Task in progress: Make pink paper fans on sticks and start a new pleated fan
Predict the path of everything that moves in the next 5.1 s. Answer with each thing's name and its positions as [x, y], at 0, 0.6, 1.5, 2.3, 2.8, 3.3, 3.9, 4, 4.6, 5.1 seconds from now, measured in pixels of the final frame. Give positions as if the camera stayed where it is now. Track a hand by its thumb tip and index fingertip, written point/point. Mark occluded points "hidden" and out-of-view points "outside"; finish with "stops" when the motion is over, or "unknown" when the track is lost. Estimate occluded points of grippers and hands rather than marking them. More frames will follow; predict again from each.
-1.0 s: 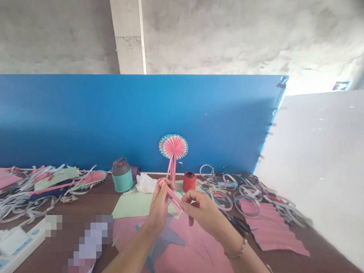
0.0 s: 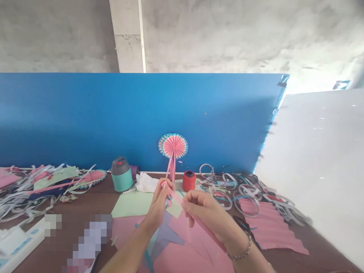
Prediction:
pink pleated paper fan with blue rim and handles: [173, 194] [171, 194] [170, 195] [173, 198] [177, 191] [179, 192] [181, 192] [180, 191] [180, 187] [182, 182]
left hand: [167, 182]/[171, 190] [162, 179]/[167, 187] [162, 178]/[168, 187] [164, 179]/[168, 186] [176, 185]/[183, 185] [180, 188]/[182, 194] [174, 183]/[176, 189] [169, 180]/[173, 186] [156, 185]/[152, 174] [158, 183]/[159, 168]

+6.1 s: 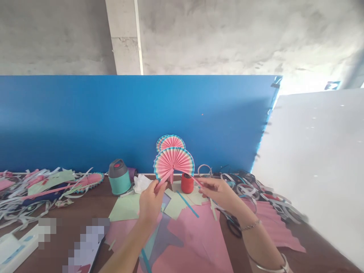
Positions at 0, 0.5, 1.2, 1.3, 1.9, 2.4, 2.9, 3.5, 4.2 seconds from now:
pink pleated paper fan with blue rim and handles: [173, 166] [170, 164] [166, 164] [165, 165] [165, 165] [170, 166] [155, 165] [144, 164] [158, 160]
left hand: [165, 184]/[162, 193] [161, 183]/[160, 189] [158, 182]/[154, 192] [160, 181]/[154, 190] [161, 182]/[162, 192] [175, 188]/[172, 197] [164, 185]/[167, 185] [156, 182]/[158, 189] [167, 182]/[172, 183]
right hand: [201, 188]/[193, 180] [194, 189]/[187, 179] [185, 195]/[177, 188] [185, 195]/[178, 187] unknown

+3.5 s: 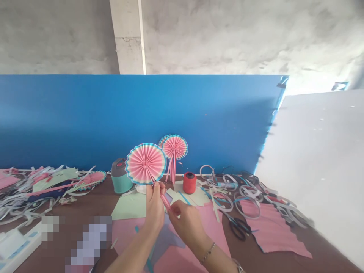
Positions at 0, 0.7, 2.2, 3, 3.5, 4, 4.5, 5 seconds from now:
pink pleated paper fan with blue rim and handles: [146, 164] [160, 160] [192, 174] [206, 168] [225, 163] [189, 146] [180, 149] [181, 150]
left hand: [158, 182]/[160, 189] [168, 182]/[174, 183] [187, 194]/[187, 203] [192, 207]/[198, 211] [190, 210]/[197, 212] [194, 227]/[201, 225] stops
right hand: [174, 210]/[171, 213] [179, 201]/[177, 197] [187, 191]/[190, 198] [202, 183]/[207, 190] [220, 174]/[221, 180] [186, 158]/[186, 161] [180, 162]/[182, 162] [181, 165]/[183, 164]

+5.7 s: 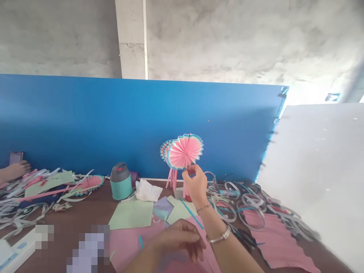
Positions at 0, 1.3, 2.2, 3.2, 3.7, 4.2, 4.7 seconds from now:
pink pleated paper fan with blue rim and handles: [185, 152] [181, 183] [179, 186] [176, 186] [175, 188] [182, 183] [182, 148]
left hand: [201, 241]/[204, 252] [168, 174]/[165, 177] [165, 177]/[167, 172] [158, 181]/[155, 174] [155, 181]/[153, 175] [141, 178]/[139, 174] [138, 176]/[133, 173]
right hand: [187, 172]/[188, 172] [196, 200]/[196, 202] [198, 200]/[197, 201] [198, 202]/[194, 204] [200, 204]/[195, 204] [204, 201]/[202, 200] [183, 165]/[183, 164]

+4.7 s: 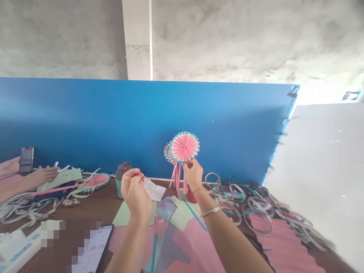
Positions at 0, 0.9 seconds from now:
pink pleated paper fan with blue rim and handles: [185, 148] [182, 155]
right hand: [187, 165]/[186, 165] [183, 172]/[185, 171]

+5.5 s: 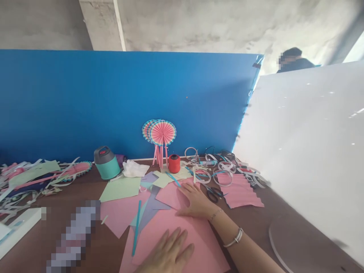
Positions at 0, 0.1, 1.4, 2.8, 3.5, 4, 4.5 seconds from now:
large pink paper sheet: [173, 240] [174, 240] [155, 147] [166, 203] [168, 194] [167, 193] [173, 174]
left hand: [176, 268]/[194, 249] [176, 268]/[193, 253] [113, 125]/[116, 123] [145, 217]/[147, 221] [151, 185]/[153, 186] [152, 171]/[151, 165] [160, 183]/[165, 178]
right hand: [177, 216]/[178, 188] [177, 215]/[178, 188] [184, 193]/[180, 190] [192, 201]/[200, 203] [189, 187]/[191, 194] [186, 185]/[186, 188] [189, 180]/[190, 189]

